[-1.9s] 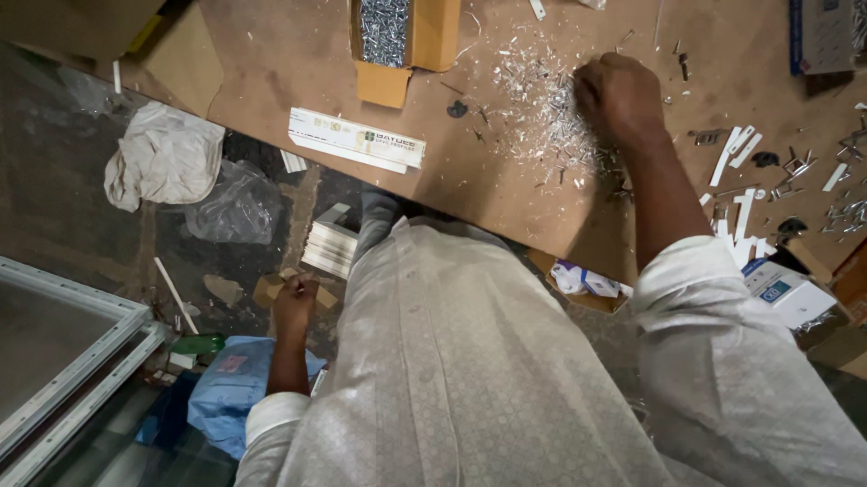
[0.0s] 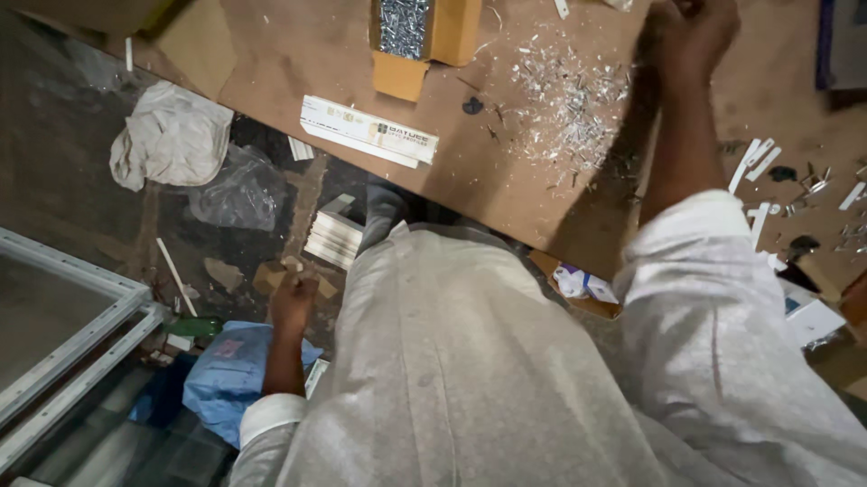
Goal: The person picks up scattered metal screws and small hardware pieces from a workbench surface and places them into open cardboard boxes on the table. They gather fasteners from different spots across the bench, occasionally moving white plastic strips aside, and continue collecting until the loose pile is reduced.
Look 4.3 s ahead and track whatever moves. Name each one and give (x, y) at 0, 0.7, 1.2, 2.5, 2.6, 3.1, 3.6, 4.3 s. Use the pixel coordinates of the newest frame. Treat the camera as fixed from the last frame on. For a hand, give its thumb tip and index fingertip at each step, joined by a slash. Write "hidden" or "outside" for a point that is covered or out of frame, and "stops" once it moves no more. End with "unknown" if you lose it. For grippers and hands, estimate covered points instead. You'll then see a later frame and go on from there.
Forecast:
left hand: (316, 278)/(311, 280) (317, 270)/(313, 260) (318, 272)/(314, 263) (325, 273)/(322, 264) stops

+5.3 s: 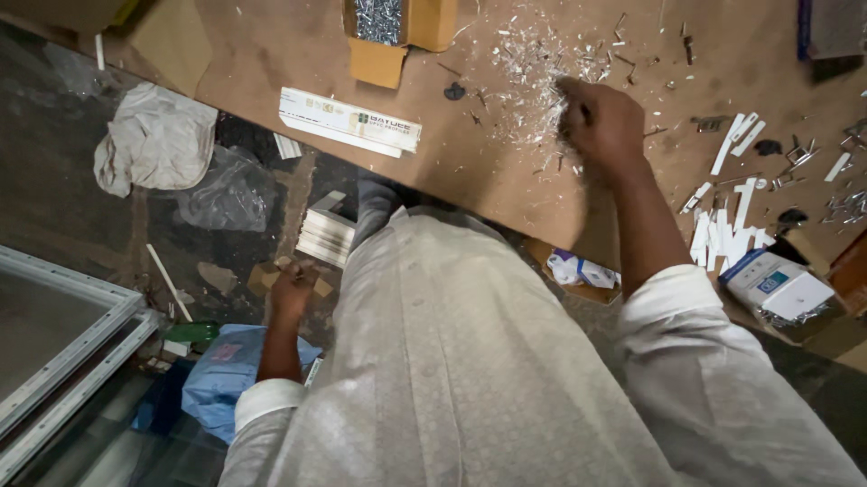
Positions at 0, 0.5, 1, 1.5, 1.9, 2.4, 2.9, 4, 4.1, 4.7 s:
left hand: (319, 265)/(314, 258) (320, 264)/(314, 257) (322, 264)/(317, 258) (319, 262)/(316, 254) (325, 258)/(321, 253) (323, 264)/(318, 259) (322, 233)/(317, 225) (343, 183)/(345, 185) (382, 179)/(379, 181) (485, 55)/(494, 54)
right hand: (577, 109)/(563, 83) (563, 96)/(561, 86) (564, 102)/(564, 96) (621, 95)/(627, 111) (574, 115)/(571, 102) (604, 98)/(599, 115) (364, 21)/outside (559, 151)/(566, 145) (558, 150)/(565, 147) (566, 221)/(561, 209)

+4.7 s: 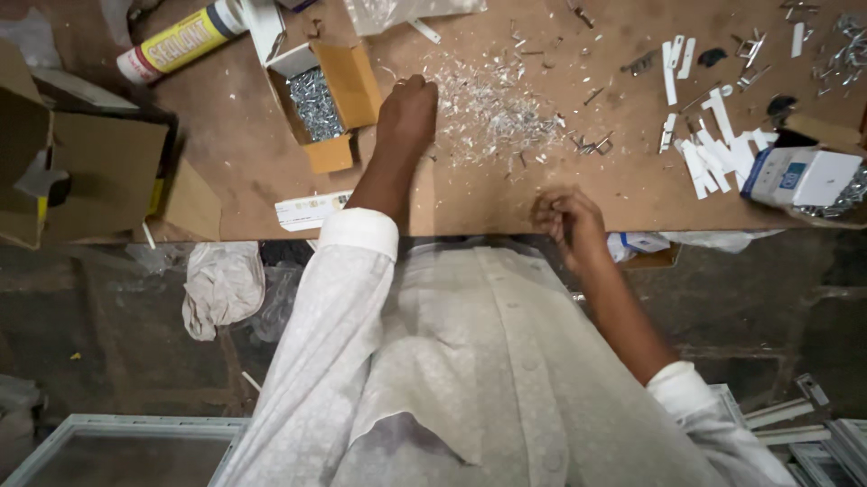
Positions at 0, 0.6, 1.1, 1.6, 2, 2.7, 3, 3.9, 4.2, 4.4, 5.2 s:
handful of metal screws: hidden hidden hidden (485, 216) (478, 205) (541, 200) (549, 199) (570, 196) (574, 201) (579, 192) (599, 154)
left hand: (421, 104)/(428, 100) (422, 101)/(424, 101) (426, 108)/(430, 109) (427, 117)/(425, 117) (445, 139)/(446, 137) (495, 154)/(495, 147) (497, 148)/(500, 145) (548, 179)/(550, 164) (557, 170)/(556, 161) (568, 148)/(566, 149) (571, 144)/(573, 144)
right hand: (559, 205)/(550, 197) (542, 176)/(539, 180) (516, 186)/(508, 187) (492, 205)/(481, 197) (493, 180)/(475, 184) (553, 182)/(536, 186) (563, 184)/(550, 191) (573, 178)/(567, 179) (573, 184)/(571, 189) (595, 201)/(597, 209) (591, 157)/(601, 152)

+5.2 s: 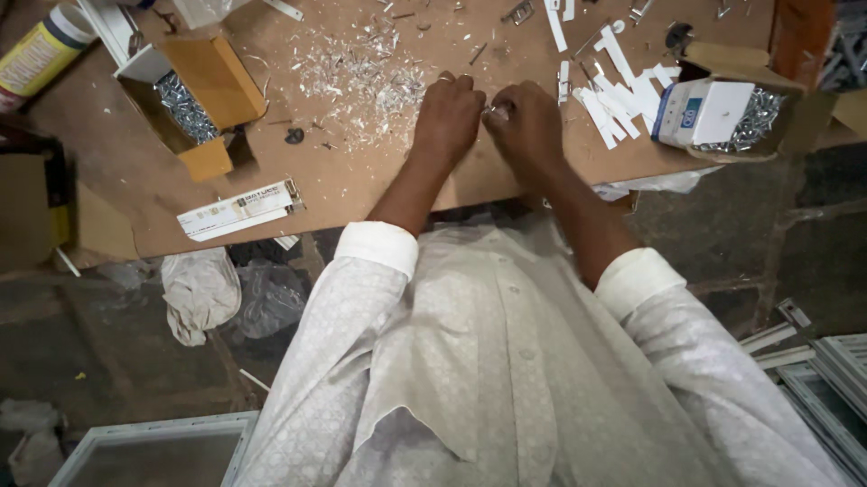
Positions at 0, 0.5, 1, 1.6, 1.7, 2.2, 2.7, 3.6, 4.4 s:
handful of metal screws: (499, 114) hidden hidden hidden hidden hidden hidden (364, 135) (196, 170)
left hand: (472, 106)/(476, 106) (463, 90)/(459, 84) (386, 165)/(394, 160) (369, 152)/(377, 165) (325, 160)/(326, 167) (144, 91)/(151, 90) (190, 106)/(198, 97) (318, 314)/(324, 317) (164, 278)/(175, 273)
right hand: (491, 118)/(501, 110) (486, 122)/(492, 113) (489, 116)/(492, 113) (408, 180)/(414, 171) (429, 185)/(437, 190) (468, 247)/(471, 245) (477, 227)/(472, 239) (348, 100)/(352, 121) (177, 151)/(180, 160)

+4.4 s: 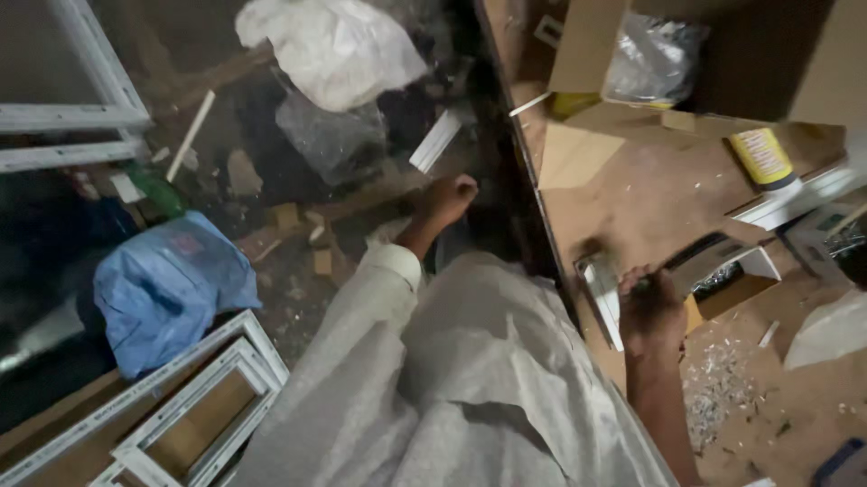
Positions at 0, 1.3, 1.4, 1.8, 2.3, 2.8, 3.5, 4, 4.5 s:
handful of metal screws: (642, 284) hidden hidden hidden hidden (633, 461) hidden hidden hidden
left hand: (479, 184)/(475, 182) (438, 378)/(438, 375) (439, 385)/(440, 382) (444, 393)/(441, 392) (426, 388)/(426, 385) (420, 359)/(416, 353) (419, 319)/(414, 312) (426, 205)/(414, 203) (482, 261)/(469, 256)
right hand: (662, 272)/(651, 272) (674, 375)/(666, 370) (655, 381)/(653, 378) (600, 388)/(600, 382) (638, 423)/(628, 417) (649, 448)/(640, 453) (579, 423)/(575, 422) (544, 393)/(541, 391) (485, 440)/(472, 434)

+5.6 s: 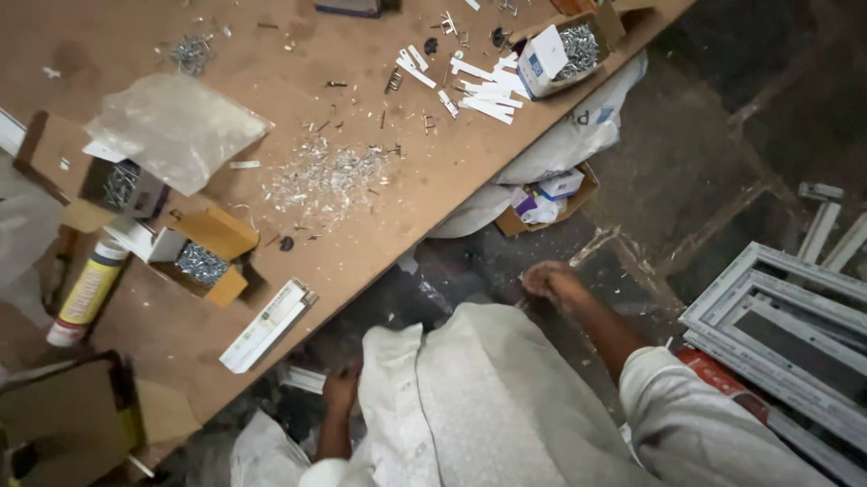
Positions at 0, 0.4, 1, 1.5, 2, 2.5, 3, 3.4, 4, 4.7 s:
small clear plastic bag: outside outside outside outside outside (30, 425) outside (200, 296) (234, 289) (339, 250)
left hand: (363, 354)/(358, 359) (381, 325)/(377, 322) (366, 366)/(366, 366) (250, 468)/(248, 465) (190, 471)/(186, 467) outside/(0, 435) outside (233, 336)/(186, 295) (186, 326)/(162, 304) (350, 251)/(349, 246)
right hand: (534, 267)/(526, 268) (547, 227)/(540, 229) (503, 241)/(517, 245) (451, 285)/(464, 282) (414, 302)/(426, 315) (382, 300)/(400, 305) (427, 315)/(445, 322) (303, 318)/(306, 319) (296, 276)/(303, 285) (386, 225)/(395, 234)

